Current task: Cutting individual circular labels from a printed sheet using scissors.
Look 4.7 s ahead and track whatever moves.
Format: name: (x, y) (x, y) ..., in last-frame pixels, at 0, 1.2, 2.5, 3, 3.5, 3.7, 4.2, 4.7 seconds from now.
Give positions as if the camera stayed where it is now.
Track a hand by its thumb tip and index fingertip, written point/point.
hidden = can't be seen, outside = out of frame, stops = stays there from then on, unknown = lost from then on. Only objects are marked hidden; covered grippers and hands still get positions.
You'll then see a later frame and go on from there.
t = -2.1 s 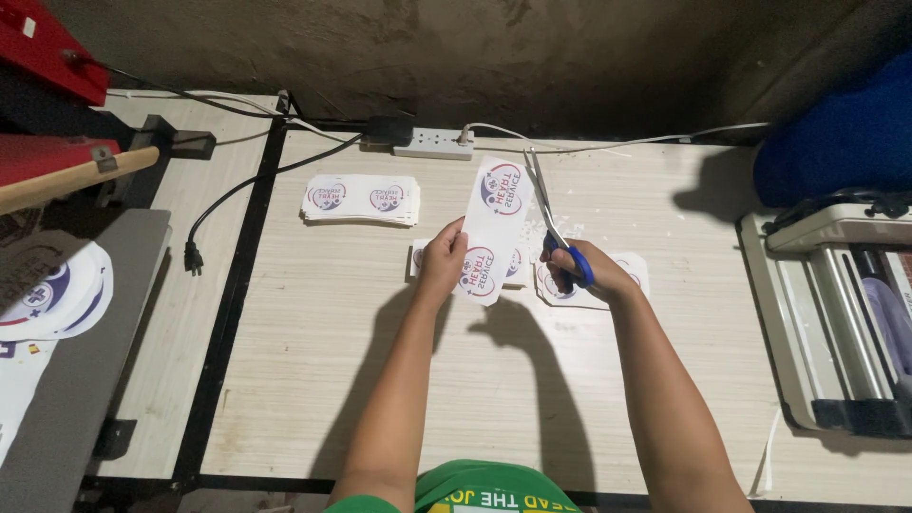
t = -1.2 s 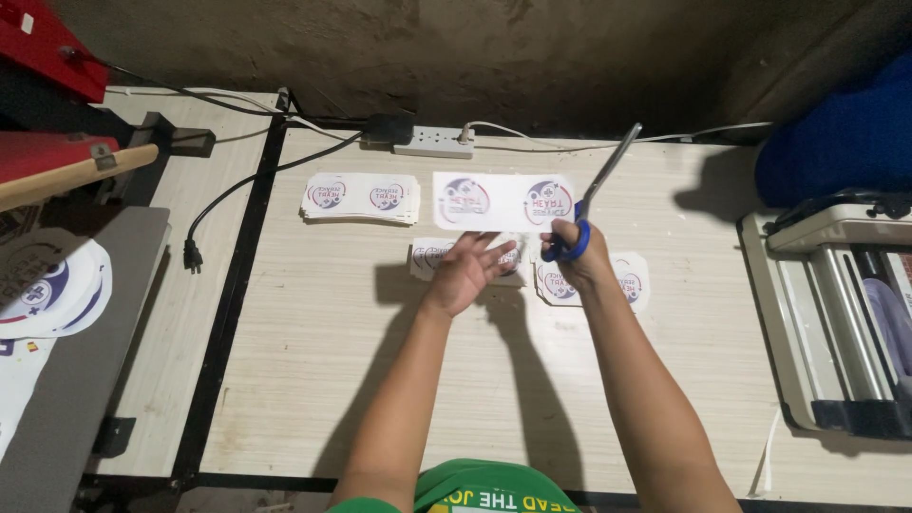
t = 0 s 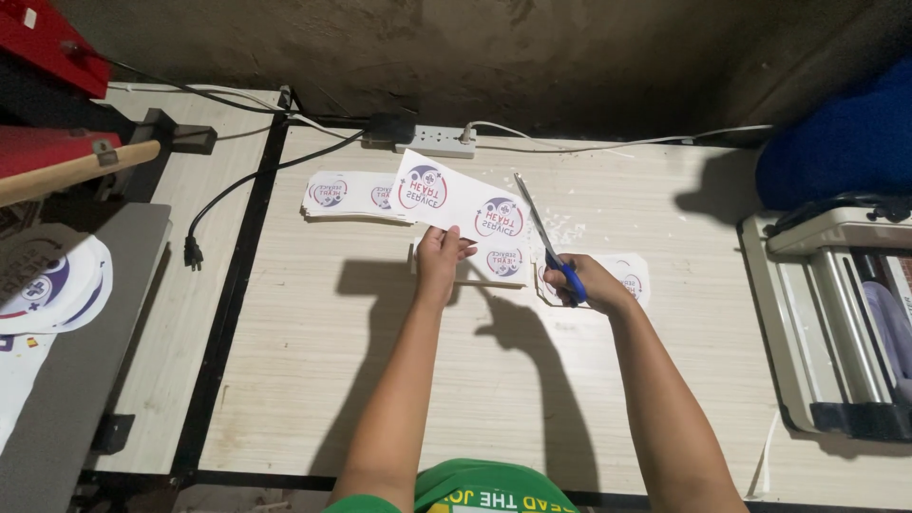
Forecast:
blue-handled scissors: (551, 252) (553, 236) (652, 243) (582, 229) (504, 251) (514, 242) (558, 193) (551, 190)
white sheet with two round logos: (460, 204) (483, 239) (590, 267) (598, 276) stops
white sheet with two round logos: (470, 261) (470, 261) (470, 261) (470, 261) (474, 256) (473, 257) (473, 215) (458, 211)
left hand: (454, 227)/(464, 229) (461, 239)/(462, 225) (550, 264)/(555, 255) (468, 245)/(451, 231) (453, 257)/(432, 247) (445, 250)/(439, 249) (427, 228)/(427, 218) (456, 220)/(460, 215)
right hand: (544, 274)/(553, 281) (545, 257)/(560, 266) (641, 261)/(651, 259) (575, 248)/(586, 238) (520, 275)/(521, 262) (513, 265)/(521, 252) (528, 216)/(538, 201) (518, 214)/(534, 212)

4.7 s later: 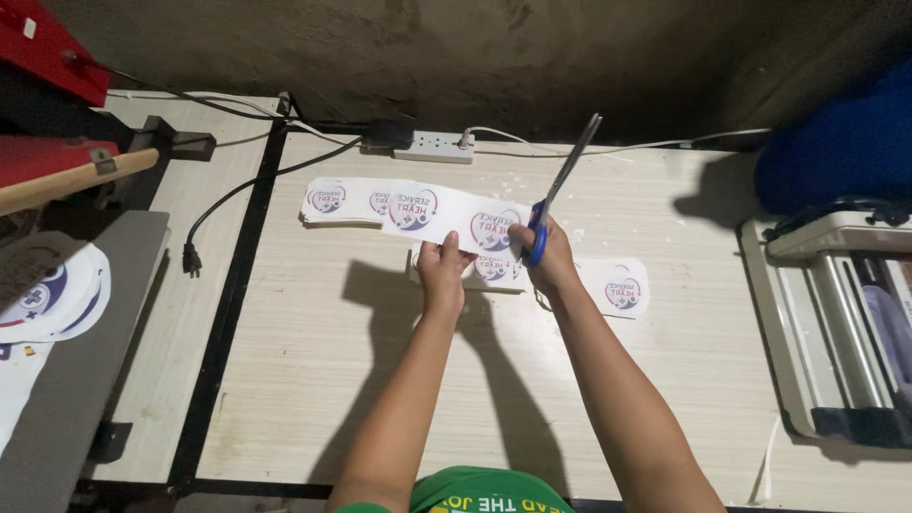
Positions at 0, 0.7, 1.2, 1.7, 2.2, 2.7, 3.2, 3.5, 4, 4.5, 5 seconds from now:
blue-handled scissors: (549, 202) (530, 254) (525, 252) (538, 245) (539, 238) (551, 221) (564, 207) (547, 230) (546, 244) (548, 249) (552, 237)
white sheet with two round logos: (456, 219) (430, 205) (431, 204) (472, 236) (479, 241) (491, 265) (485, 221) (456, 211) (451, 207) (470, 222) (481, 231)
left hand: (452, 233)/(457, 227) (427, 226)/(432, 217) (427, 224)/(432, 216) (455, 239)/(448, 217) (462, 242)/(455, 218) (475, 263)/(474, 237) (500, 248)/(511, 239) (463, 232)/(477, 234) (457, 231)/(470, 230) (459, 237)/(449, 225) (457, 237)/(458, 226)
right hand: (516, 227)/(532, 224) (541, 279)/(522, 284) (536, 280)/(521, 285) (539, 270)/(529, 272) (543, 264)/(535, 267) (534, 246)/(544, 256) (536, 229)/(535, 232) (540, 245)/(532, 260) (562, 271)/(550, 280) (554, 281)/(550, 284) (559, 258)/(549, 268)

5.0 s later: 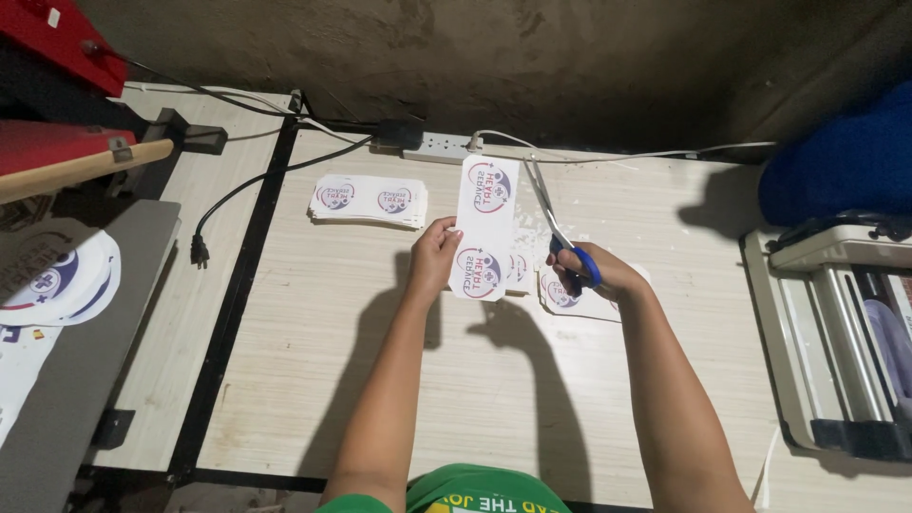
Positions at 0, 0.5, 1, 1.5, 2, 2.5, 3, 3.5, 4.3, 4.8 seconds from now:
blue-handled scissors: (554, 234) (552, 233) (554, 238) (577, 208) (642, 244) (616, 224) (517, 223) (539, 216) (550, 173) (539, 212)
white sheet with two round logos: (483, 228) (489, 235) (484, 242) (518, 271) (583, 265) stops
white sheet with two round logos: (475, 269) (475, 269) (475, 269) (475, 269) (475, 269) (475, 269) (455, 245) (459, 222) (460, 197) (449, 189)
left hand: (460, 232)/(462, 222) (466, 237)/(466, 226) (462, 243)/(465, 232) (505, 254)/(509, 245) (547, 255)/(553, 250) (506, 241)/(500, 227) (418, 248)/(407, 245) (419, 227)/(416, 226) (458, 206)/(463, 206) (449, 202)/(453, 200)
right hand: (561, 255)/(550, 266) (555, 257)/(552, 267) (554, 260)/(561, 271) (555, 236)/(561, 229) (631, 265)/(632, 261) (606, 241)/(620, 234) (499, 241)/(510, 242) (515, 231)/(520, 227) (516, 205)/(524, 199) (554, 240)/(526, 247)

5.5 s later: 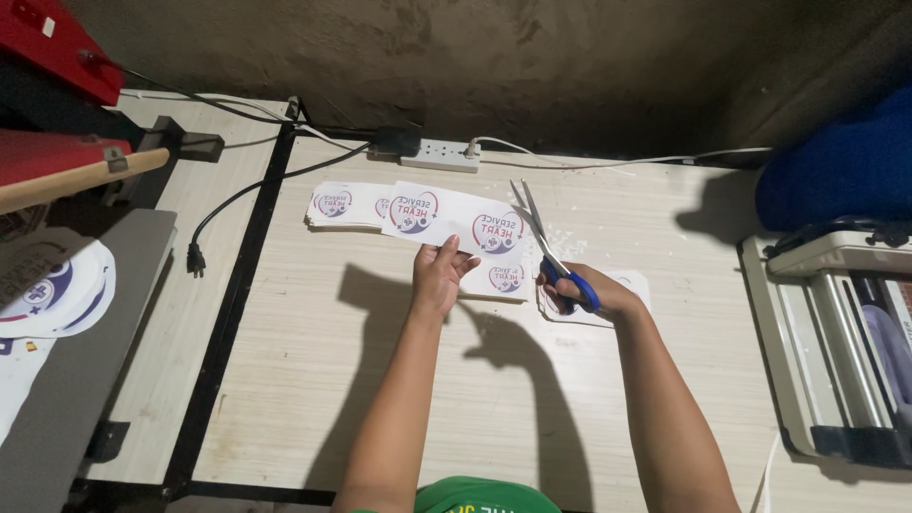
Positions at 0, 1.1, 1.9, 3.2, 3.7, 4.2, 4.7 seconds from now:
blue-handled scissors: (549, 255) (550, 256) (548, 248) (556, 201) (581, 208) (539, 255) (538, 253)
white sheet with two round logos: (453, 222) (480, 246) (489, 258) (503, 289) (478, 227) (449, 220) (446, 219)
left hand: (453, 236)/(456, 232) (473, 255)/(467, 233) (480, 263)/(483, 238) (497, 288)/(500, 253) (486, 246)/(498, 237) (452, 237)/(456, 236) (449, 236)/(451, 229)
right hand: (559, 285)/(539, 283) (563, 277)/(541, 284) (565, 274)/(543, 278) (535, 228)/(541, 227) (546, 216)/(558, 214) (555, 281)/(529, 283) (558, 279)/(530, 281)

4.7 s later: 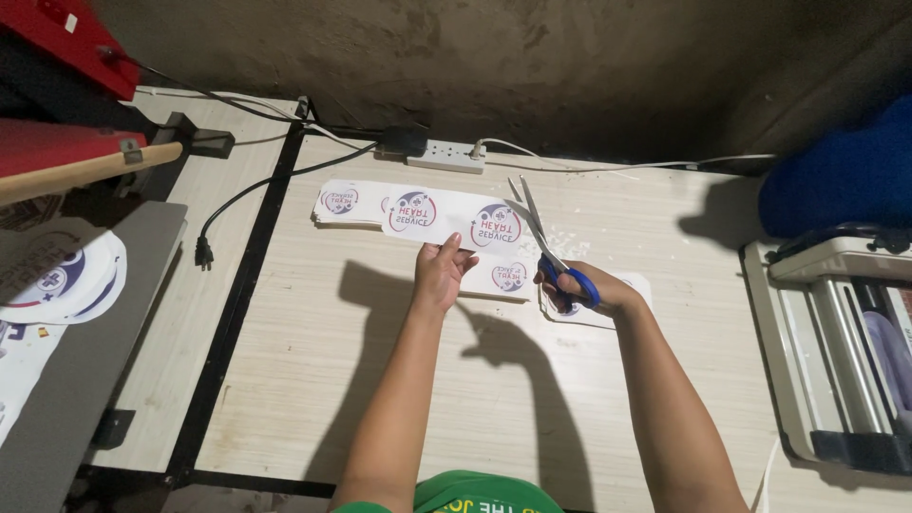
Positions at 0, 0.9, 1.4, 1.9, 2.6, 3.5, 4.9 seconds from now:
blue-handled scissors: (546, 254) (553, 250) (564, 236) (567, 238) (617, 209) (645, 268) (496, 257)
white sheet with two round logos: (453, 219) (496, 246) (504, 255) (501, 257) (543, 258) (590, 281) (589, 293)
left hand: (456, 235)/(459, 229) (486, 254)/(483, 233) (492, 262)/(494, 240) (488, 264)/(490, 241) (506, 266)/(511, 242) (557, 289)/(561, 272) (438, 277)/(418, 266)
right hand: (566, 280)/(536, 282) (566, 275)/(545, 277) (577, 265)/(562, 265) (577, 267)/(570, 268) (596, 235)/(602, 232) (639, 288)/(647, 279) (508, 278)/(509, 267)

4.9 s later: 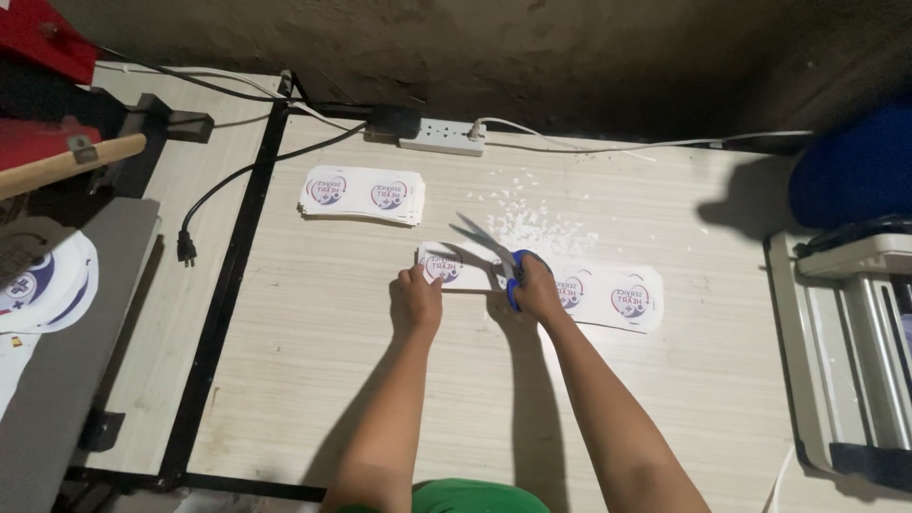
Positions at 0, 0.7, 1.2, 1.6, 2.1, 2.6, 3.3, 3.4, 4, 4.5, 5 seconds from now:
blue-handled scissors: (503, 256) (506, 243) (546, 253) (553, 245) (589, 231) (557, 249) (559, 297) (559, 294) (565, 286) (563, 274) (578, 237)
white sheet with two round logos: (473, 266) (474, 268) (475, 268) (484, 256) (483, 239) (460, 235) (457, 227) (458, 227) (479, 254) (494, 266) (511, 298)
left hand: (441, 281)/(420, 269) (441, 280)/(421, 268) (441, 280)/(428, 273) (440, 260)/(439, 249) (424, 250)/(425, 239) (451, 254)/(460, 247) (452, 249)/(462, 243) (453, 249)/(462, 243) (462, 261)/(451, 243) (475, 269)/(474, 253) (492, 297)/(494, 276)
right hand: (516, 279)/(518, 268) (499, 263)/(499, 257) (534, 278)/(541, 267) (524, 265)/(533, 253) (544, 255)/(557, 247) (531, 273)/(539, 266) (579, 345)/(552, 329) (580, 345)/(552, 328) (567, 326)/(556, 316) (566, 312)/(559, 302) (555, 274)/(564, 271)

